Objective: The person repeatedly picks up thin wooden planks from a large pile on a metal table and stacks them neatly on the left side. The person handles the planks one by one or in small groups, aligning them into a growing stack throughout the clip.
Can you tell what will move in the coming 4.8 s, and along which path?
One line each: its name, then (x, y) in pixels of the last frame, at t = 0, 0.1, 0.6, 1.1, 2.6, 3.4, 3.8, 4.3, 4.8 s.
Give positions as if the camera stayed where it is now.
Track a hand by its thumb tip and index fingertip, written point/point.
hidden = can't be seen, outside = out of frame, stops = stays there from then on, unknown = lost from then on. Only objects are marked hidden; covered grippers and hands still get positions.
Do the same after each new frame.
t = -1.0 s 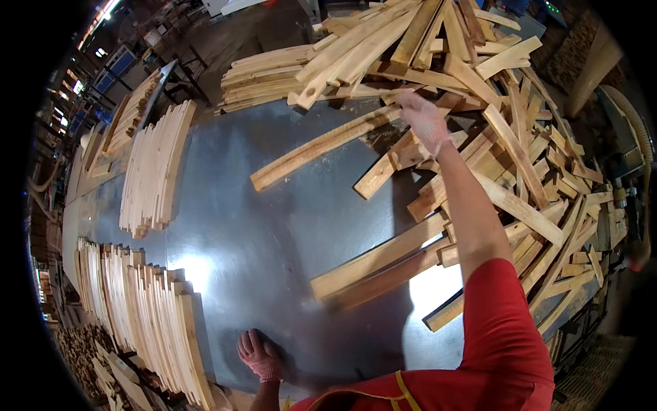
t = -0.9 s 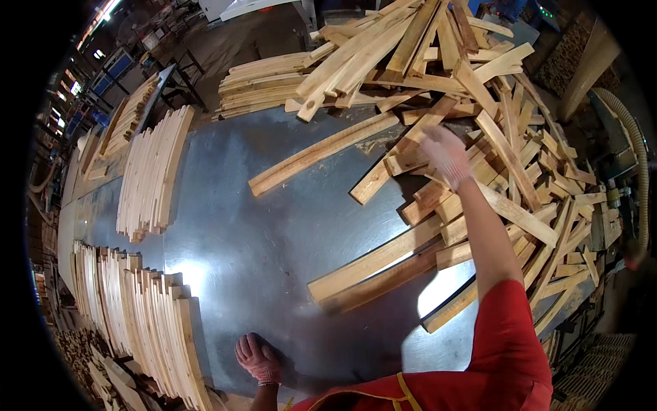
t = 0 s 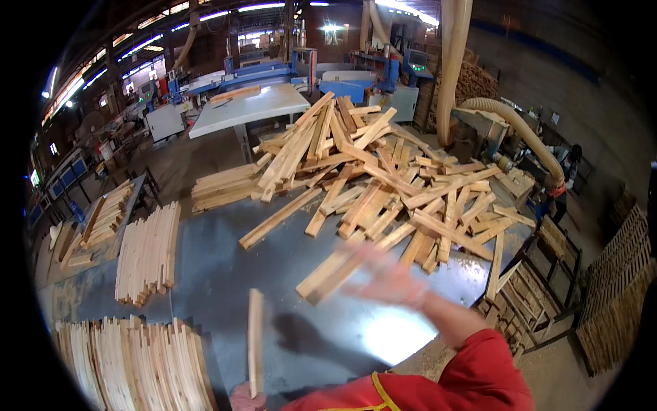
pale narrow wooden plank: (256, 344) (218, 358) hidden hidden hidden hidden hidden hidden hidden
pale smooth wooden plank: hidden hidden hidden (362, 238) (297, 335) (223, 388) (223, 388) hidden hidden
light wooden plank with a knot: hidden hidden hidden (368, 255) (358, 304) (362, 298) (310, 309) (223, 386) hidden
brown-faced wooden plank: (342, 272) (342, 272) (342, 272) (342, 272) (342, 272) (342, 272) (342, 272) (347, 306) (345, 319)
tan wooden plank with dark edge: (452, 234) (452, 234) (452, 234) (452, 234) (452, 234) (410, 251) (366, 287) (370, 290) (375, 282)
light tan wooden plank: hidden hidden hidden hidden hidden hidden hidden (342, 160) (409, 225)
left hand: (261, 393)/(255, 385) outside/(222, 404) (241, 381)/(224, 363) (335, 282)/(320, 257) (308, 371)/(294, 364) (356, 348)/(339, 335) (325, 367)/(321, 356) (340, 356)/(316, 340) (344, 357)/(335, 346)
right hand: (342, 290)/(336, 244) (404, 268)/(412, 183) (559, 220)/(584, 155) (487, 178)/(498, 147) (394, 307)/(390, 300) (426, 265)/(427, 256) (371, 307)/(373, 289) (355, 194)/(353, 187) (381, 316)/(389, 295)

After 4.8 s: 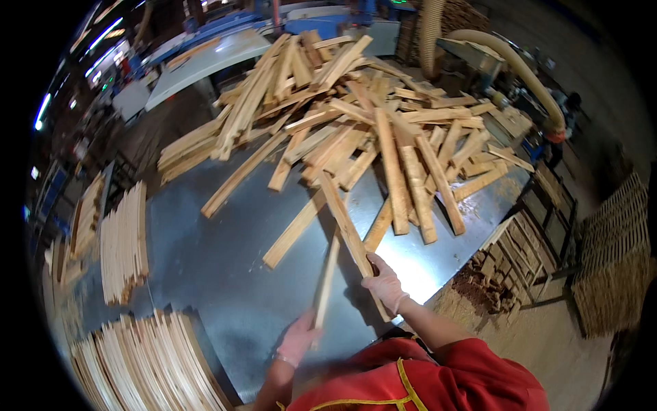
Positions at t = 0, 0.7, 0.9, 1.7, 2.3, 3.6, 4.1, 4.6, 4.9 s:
tan wooden plank with dark edge: (353, 244) (528, 255) (525, 258) hidden hidden hidden hidden hidden hidden
wooden plank with dark-stained tip: hidden (372, 171) (371, 165) (382, 194) (292, 318) (220, 371) hidden hidden hidden
broad tan wooden plank: (439, 185) (439, 185) (439, 185) (410, 199) (314, 306) (256, 316) (228, 377) hidden hidden
golden saw-marked wooden plank: (418, 193) (418, 193) (418, 193) (430, 218) (318, 297) (318, 297) (285, 336) (232, 348) (225, 348)
left hand: (325, 331)/(317, 317) (371, 225)/(350, 206) (388, 214)/(362, 206) (402, 233)/(373, 225) (311, 350)/(306, 346) (284, 337)/(275, 338) (285, 358)/(263, 354) (261, 397)/(245, 388) (258, 373)/(234, 363)
right hand: (363, 282)/(373, 255) (510, 274)/(513, 268) (514, 273)/(516, 271) (429, 242)/(433, 231) (329, 337)/(327, 321) (285, 308)/(278, 302) (305, 321)/(299, 310) (373, 257)/(370, 235) (404, 235)/(397, 226)

